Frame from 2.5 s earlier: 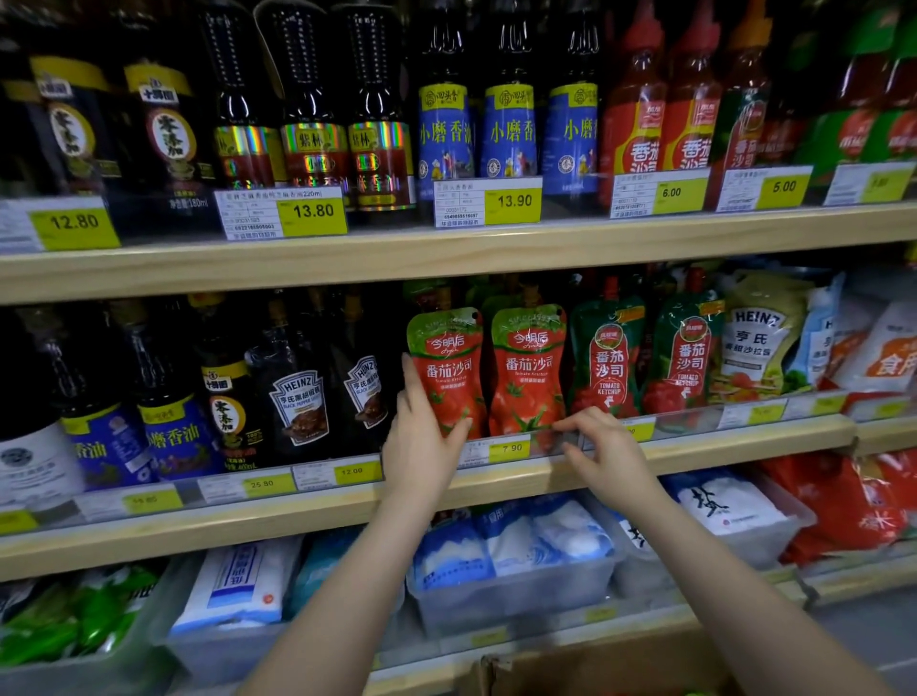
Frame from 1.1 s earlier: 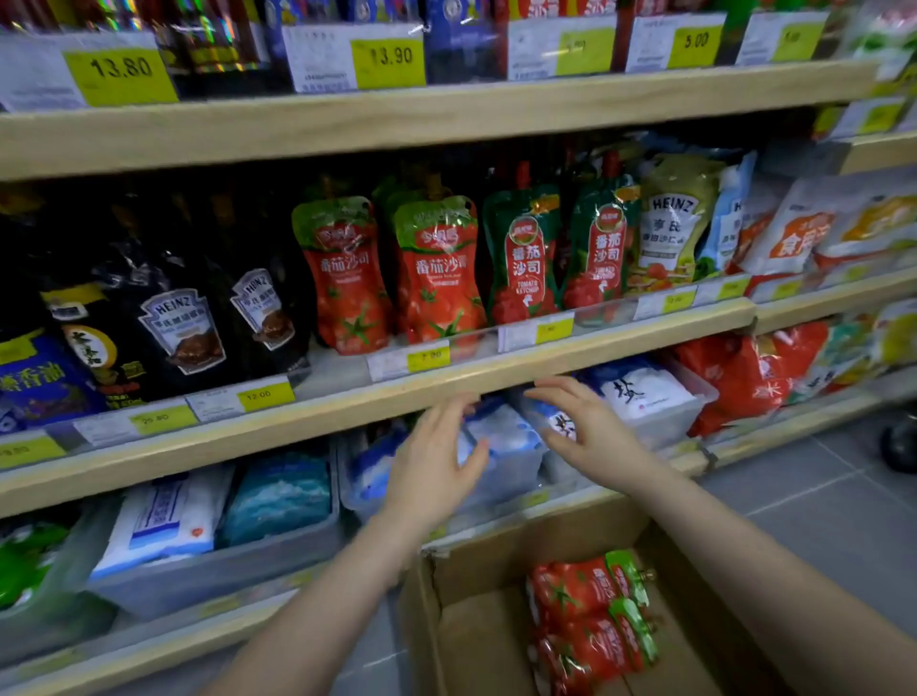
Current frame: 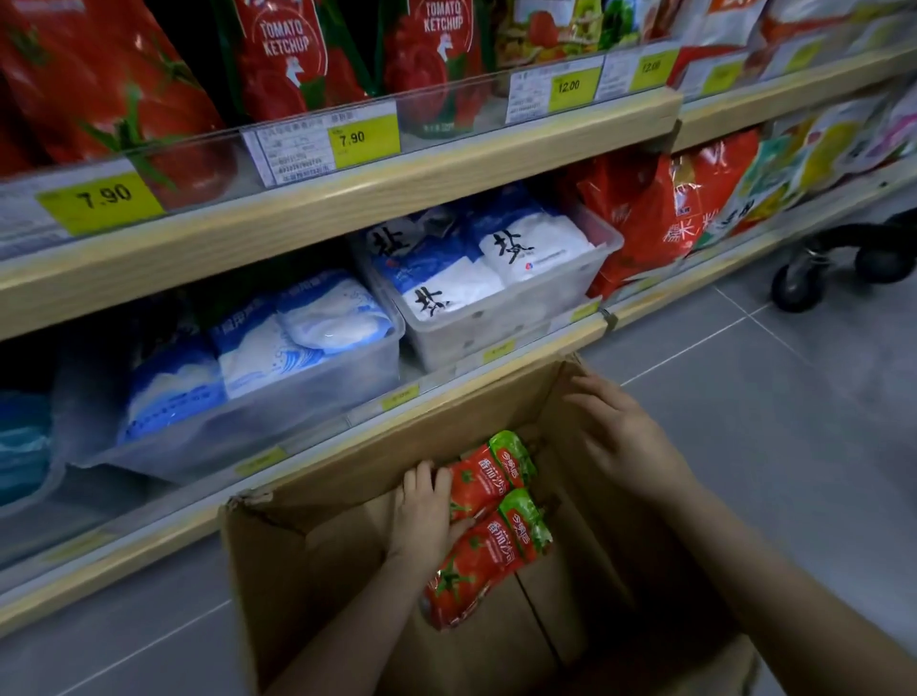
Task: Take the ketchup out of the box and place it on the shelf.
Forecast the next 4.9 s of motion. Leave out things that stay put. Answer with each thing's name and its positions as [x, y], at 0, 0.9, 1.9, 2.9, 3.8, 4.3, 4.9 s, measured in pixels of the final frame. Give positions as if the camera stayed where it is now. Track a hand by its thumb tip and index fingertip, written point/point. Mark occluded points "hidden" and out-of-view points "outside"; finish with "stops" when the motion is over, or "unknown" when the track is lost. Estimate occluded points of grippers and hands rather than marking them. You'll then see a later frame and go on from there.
red ketchup pouch with green top: [483, 476] [438, 456] outside outside outside outside outside
left hand: [475, 513]/[450, 469] [438, 505]/[410, 450] [43, 359]/outside outside outside outside [290, 332]/[257, 265]
right hand: [581, 432]/[565, 395] [568, 430]/[551, 393] [92, 149]/[109, 120] [235, 194]/[205, 124] [232, 186]/[207, 121] [235, 188]/[206, 124] [441, 367]/[402, 292]

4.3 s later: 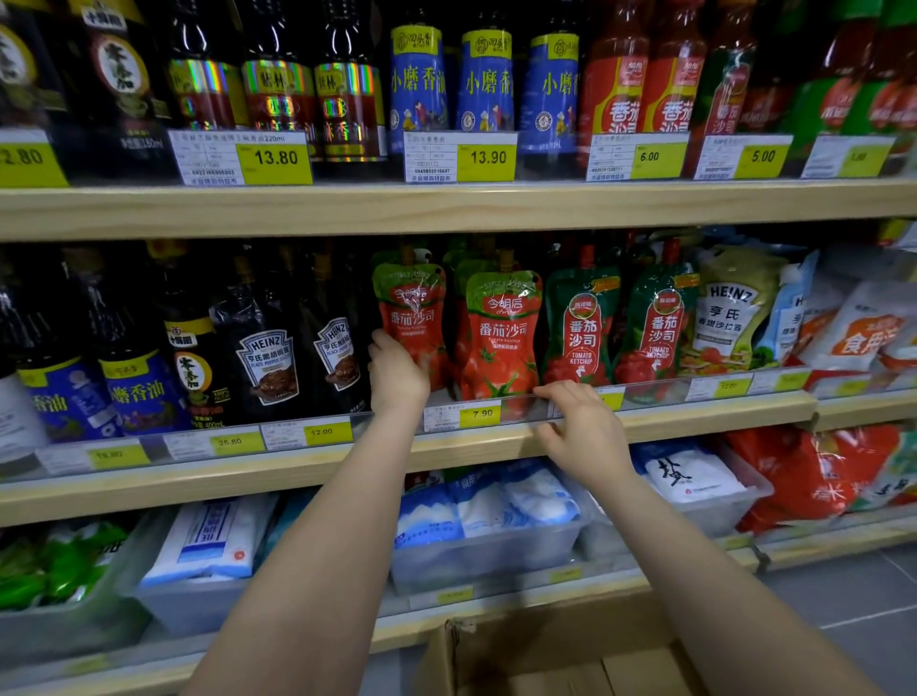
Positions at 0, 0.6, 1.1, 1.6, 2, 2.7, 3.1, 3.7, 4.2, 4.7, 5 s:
red ketchup pouch with green top: outside outside outside outside outside [571, 574] [525, 542] [507, 525] [432, 390] [401, 335] [402, 345]
left hand: [423, 353]/[381, 337] [557, 504]/[543, 462] outside/[607, 673] outside outside/[589, 692] [572, 626]/[552, 559] [539, 583]/[510, 534] [472, 537]/[459, 517] [325, 439]/[320, 412] [342, 438]/[324, 418] [340, 440]/[321, 417]
right hand: [542, 421]/[534, 389] [638, 552]/[615, 494] outside/[737, 643] outside/[739, 639] outside/[739, 641] [584, 511]/[589, 519] [508, 541]/[518, 505] [490, 528]/[504, 497] [419, 403]/[434, 369] [387, 348]/[403, 315] [389, 352]/[403, 330]

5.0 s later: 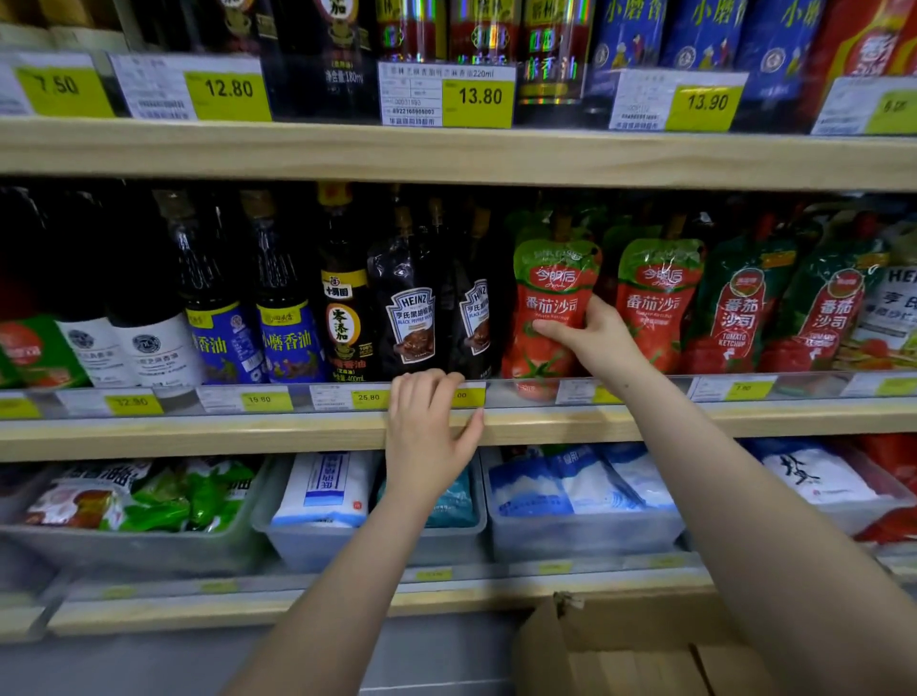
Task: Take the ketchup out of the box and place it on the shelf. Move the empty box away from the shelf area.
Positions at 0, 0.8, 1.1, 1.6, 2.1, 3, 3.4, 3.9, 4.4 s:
open cardboard box: [652, 653] [652, 653] [652, 653] [652, 653] [652, 653] outside outside outside hidden
left hand: [477, 405]/[457, 380] [474, 406]/[456, 379] [476, 407]/[458, 381] [583, 449]/[577, 392] [707, 572]/[690, 522] outside outside/[592, 660] outside/[771, 552] unknown
right hand: [533, 319]/[546, 297] [552, 299]/[545, 301] [550, 304]/[543, 307] [649, 437]/[647, 403] [828, 611]/[811, 553] outside outside outside unknown

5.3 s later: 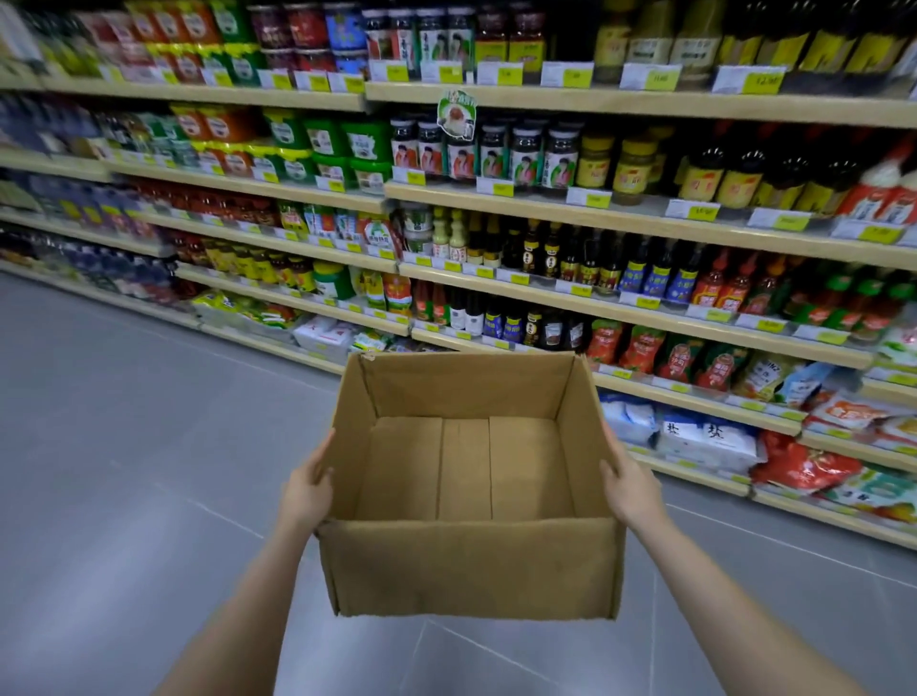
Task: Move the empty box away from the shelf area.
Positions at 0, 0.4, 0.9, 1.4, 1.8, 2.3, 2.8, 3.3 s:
open cardboard box: [473, 485] [429, 448] [404, 399] [374, 354] [350, 343] [332, 329] [273, 346] [276, 400]
left hand: [323, 470]/[333, 429] [277, 421]/[288, 388] [267, 363]/[276, 336] [241, 295]/[255, 276] [221, 272]/[237, 254] [207, 261]/[222, 246] [152, 263]/[169, 249] [186, 324]/[200, 317]
right hand: [603, 462]/[601, 418] [524, 407]/[524, 371] [469, 337]/[471, 311] [412, 304]/[417, 279] [373, 291]/[381, 266] [337, 275]/[346, 250] [258, 300]/[277, 283] [278, 361]/[296, 354]

